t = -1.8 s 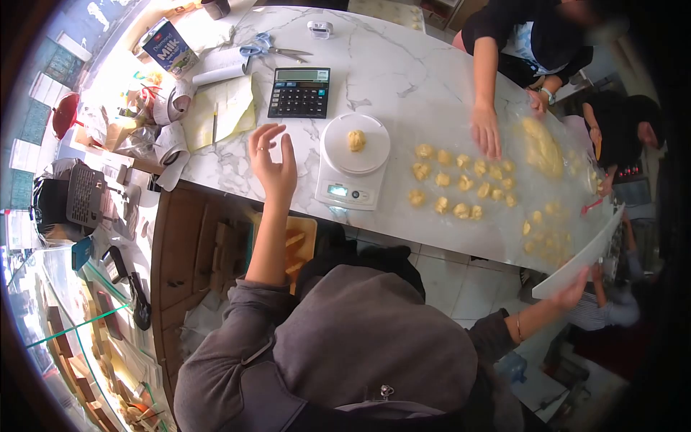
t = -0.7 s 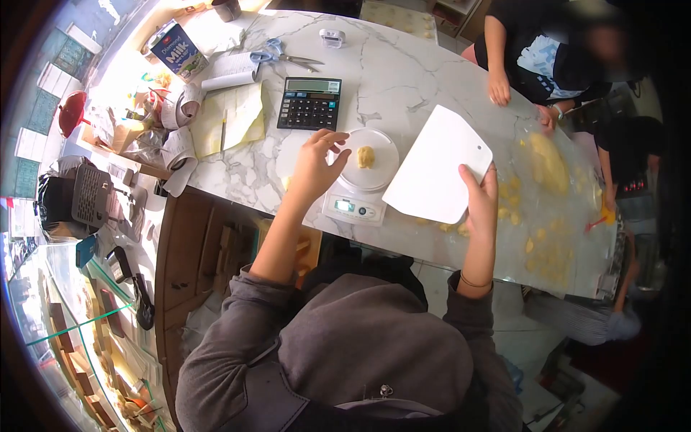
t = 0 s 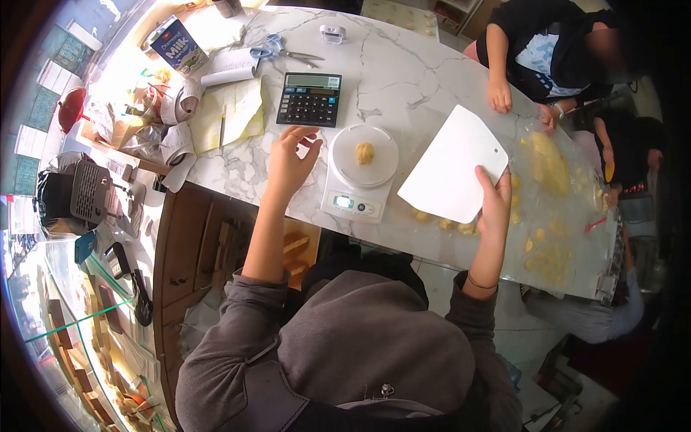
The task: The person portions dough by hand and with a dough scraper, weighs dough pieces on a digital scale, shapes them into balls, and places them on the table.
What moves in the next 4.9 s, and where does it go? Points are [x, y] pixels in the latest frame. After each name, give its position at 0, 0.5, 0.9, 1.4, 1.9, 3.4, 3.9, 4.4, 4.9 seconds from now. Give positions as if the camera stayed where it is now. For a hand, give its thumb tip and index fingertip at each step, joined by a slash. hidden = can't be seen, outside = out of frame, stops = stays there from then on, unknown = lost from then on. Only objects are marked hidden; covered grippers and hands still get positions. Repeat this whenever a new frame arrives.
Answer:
white dough scraper: [453, 167] [457, 167] [457, 168] [410, 149] [402, 147] [511, 172] [511, 176] [559, 204] [526, 338]
small dough ball: [364, 153] [364, 153] [364, 153] [363, 152] [351, 148] [364, 152] [364, 152] [364, 152] [366, 159]
left hand: [318, 142]/[317, 130] [310, 140]/[308, 128] [313, 141]/[314, 130] [367, 150]/[370, 143] [361, 149]/[361, 143] [286, 180]/[281, 177] [287, 173]/[284, 167] [338, 154]/[343, 138] [369, 164]/[380, 142]
right hand: [478, 166]/[488, 153] [482, 167]/[491, 154] [481, 168]/[489, 155] [429, 148]/[441, 136] [421, 148]/[439, 142] [537, 189]/[534, 184] [538, 191]/[534, 187] [575, 224]/[571, 211] [543, 311]/[532, 291]

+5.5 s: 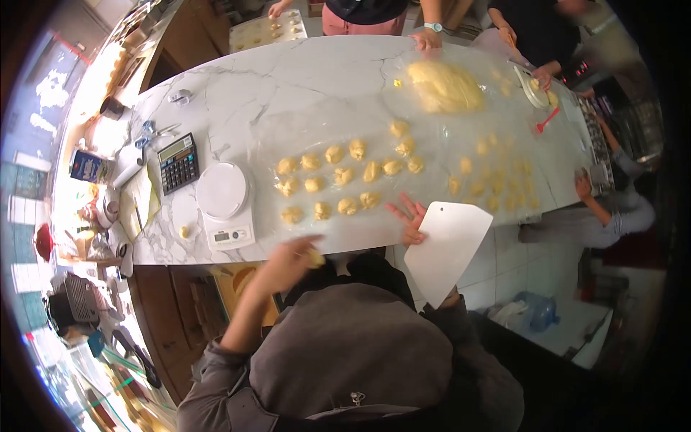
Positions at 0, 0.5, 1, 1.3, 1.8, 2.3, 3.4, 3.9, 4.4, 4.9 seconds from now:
white dough scraper: [447, 246] [484, 231] [487, 233] [473, 241] [523, 258] [553, 200] [533, 135] [485, 83] [467, 86] [463, 88]
small dough ball: [314, 258] [408, 213] [394, 194] stops
long strip of dough: hidden hidden hidden hidden hidden hidden [497, 104] [497, 104] [497, 104] [470, 109]
small clear plastic wrap: [445, 86] [445, 86] [445, 86] [445, 86] [445, 86] [445, 86] [456, 82] [446, 68] [455, 72] [455, 72]
large clear plastic sheet: [340, 173] [347, 174] [353, 162] stops
left hand: [306, 257]/[319, 238] [410, 216]/[405, 195] [405, 222]/[399, 207] [411, 219]/[409, 199] [448, 213]/[450, 202] [474, 136]/[463, 134] [454, 83]/[450, 83] [445, 55]/[441, 56] [464, 78]/[457, 67] [446, 106]/[426, 100]
right hand: [421, 206]/[402, 197] [453, 193]/[429, 185] [461, 203]/[439, 192] [464, 220]/[447, 209] [520, 213]/[506, 211] [546, 158]/[537, 155] [516, 100]/[508, 118] [495, 86]/[486, 71] [481, 83]/[465, 69] [479, 85]/[462, 70]

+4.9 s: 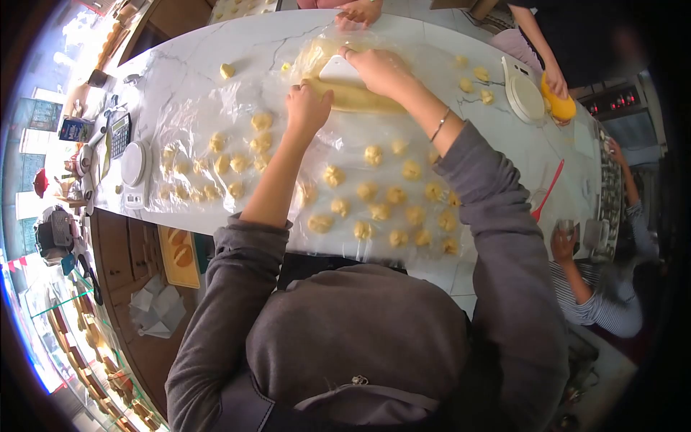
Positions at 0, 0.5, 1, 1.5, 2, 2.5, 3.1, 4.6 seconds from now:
white dough scraper: [340, 70] [337, 74] [339, 71] [348, 70] [374, 83] [357, 60] hidden [420, 56]
long strip of dough: [354, 99] [349, 101] [349, 101] [361, 100] [364, 104] [358, 102] [344, 104] [385, 83]
left hand: [330, 93]/[307, 86] [338, 95]/[300, 81] [337, 104]/[313, 92] [345, 88]/[311, 87] [337, 100]/[308, 91] [332, 92]/[309, 95] [332, 100]/[308, 98] [381, 76]/[359, 60]
right hand: [371, 66]/[343, 47] [365, 71]/[338, 54] [364, 67]/[339, 52] [373, 70]/[350, 52] [399, 86]/[382, 62] [388, 59]/[372, 34] [322, 66]/[314, 59] [456, 68]/[452, 43]

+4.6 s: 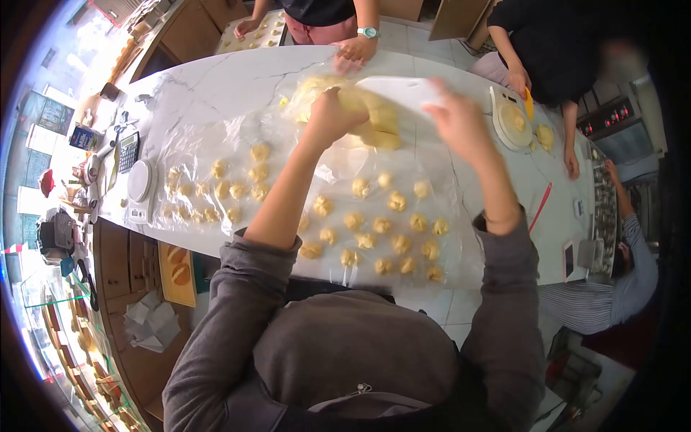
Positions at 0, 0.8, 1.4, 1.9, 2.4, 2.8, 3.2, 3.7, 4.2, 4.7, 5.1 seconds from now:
white dough scraper: [397, 95] [532, 81] [374, 134] [314, 153] [221, 213] [168, 216] [118, 205] [103, 209] [102, 214] [103, 210] [104, 207]
long strip of dough: [367, 121] [404, 36] [101, 135] [58, 202] [119, 199] [119, 198] [117, 202] [118, 209] [115, 214] [123, 201] [126, 207]
left hand: [365, 114]/[346, 98] outside [25, 133]/[32, 118] [42, 204]/[46, 196] [113, 194]/[108, 190] [116, 197]/[108, 190] [104, 203]/[101, 199] [108, 213]/[106, 207] [105, 216]/[100, 212] [108, 219]/[104, 212] [110, 222]/[108, 220]
right hand: [431, 104]/[427, 80] [541, 77]/[530, 71] [386, 107]/[370, 119] [337, 118]/[332, 115] [216, 175]/[219, 174] [159, 181]/[164, 178] [110, 185]/[117, 175] [101, 202]/[97, 185] [100, 209]/[96, 190] [94, 215]/[93, 203] [97, 198]/[95, 185]

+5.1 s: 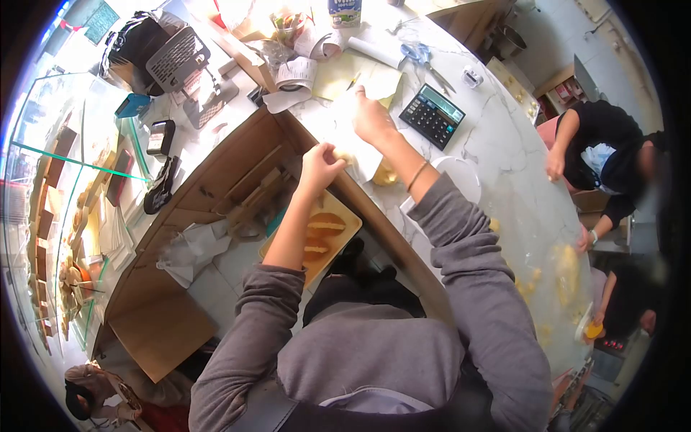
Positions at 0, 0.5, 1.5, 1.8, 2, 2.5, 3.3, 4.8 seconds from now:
white dough scraper: [354, 135] [413, 109] [544, 199] [551, 213] [552, 219] [545, 223] [497, 205] [474, 180]
long strip of dough: [383, 172] [383, 172] [388, 170] [388, 156] [396, 108] [402, 150] stops
small dough ball: [343, 157] [376, 160] [463, 186] [463, 186] [463, 186] [463, 186] [459, 185] hidden
left hand: [343, 162]/[333, 151] [380, 163]/[369, 148] [377, 186]/[401, 154] [384, 163]/[392, 144] [399, 125]/[401, 103] [396, 164]/[414, 137] [461, 192]/[461, 180] [446, 185]/[444, 182]
right hand: [358, 113]/[364, 90] [425, 102]/[455, 79] [563, 202]/[578, 195] [568, 218]/[583, 214] [569, 223]/[582, 219] [562, 227]/[575, 222] [508, 199]/[527, 179] [490, 177]/[510, 175]

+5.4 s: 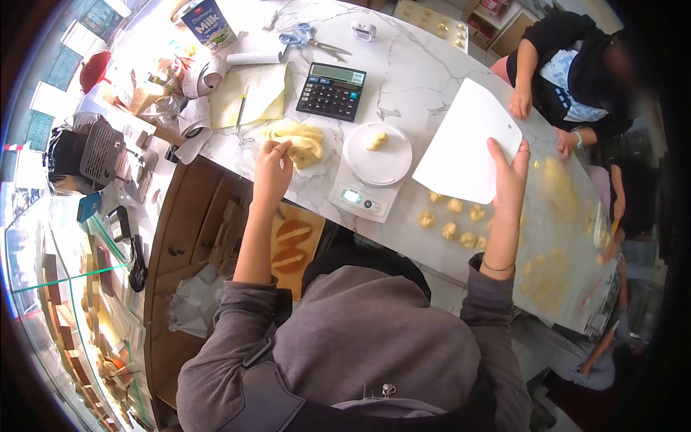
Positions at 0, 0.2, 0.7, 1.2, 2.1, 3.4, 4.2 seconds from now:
white dough scraper: [466, 144] [480, 148] [477, 147] [472, 145] [559, 339] [536, 316] [505, 251]
left hand: [287, 152]/[289, 144] [287, 141]/[288, 135] [289, 144]/[292, 132] [288, 146]/[287, 137] [375, 148]/[392, 137] [510, 276]/[521, 256] [314, 173]/[299, 155]
right hand: [492, 138]/[507, 129] [505, 145]/[519, 137] [502, 145]/[517, 136] [497, 141]/[512, 132] [576, 316]/[568, 291] [545, 294]/[530, 276] [535, 237]/[528, 230]

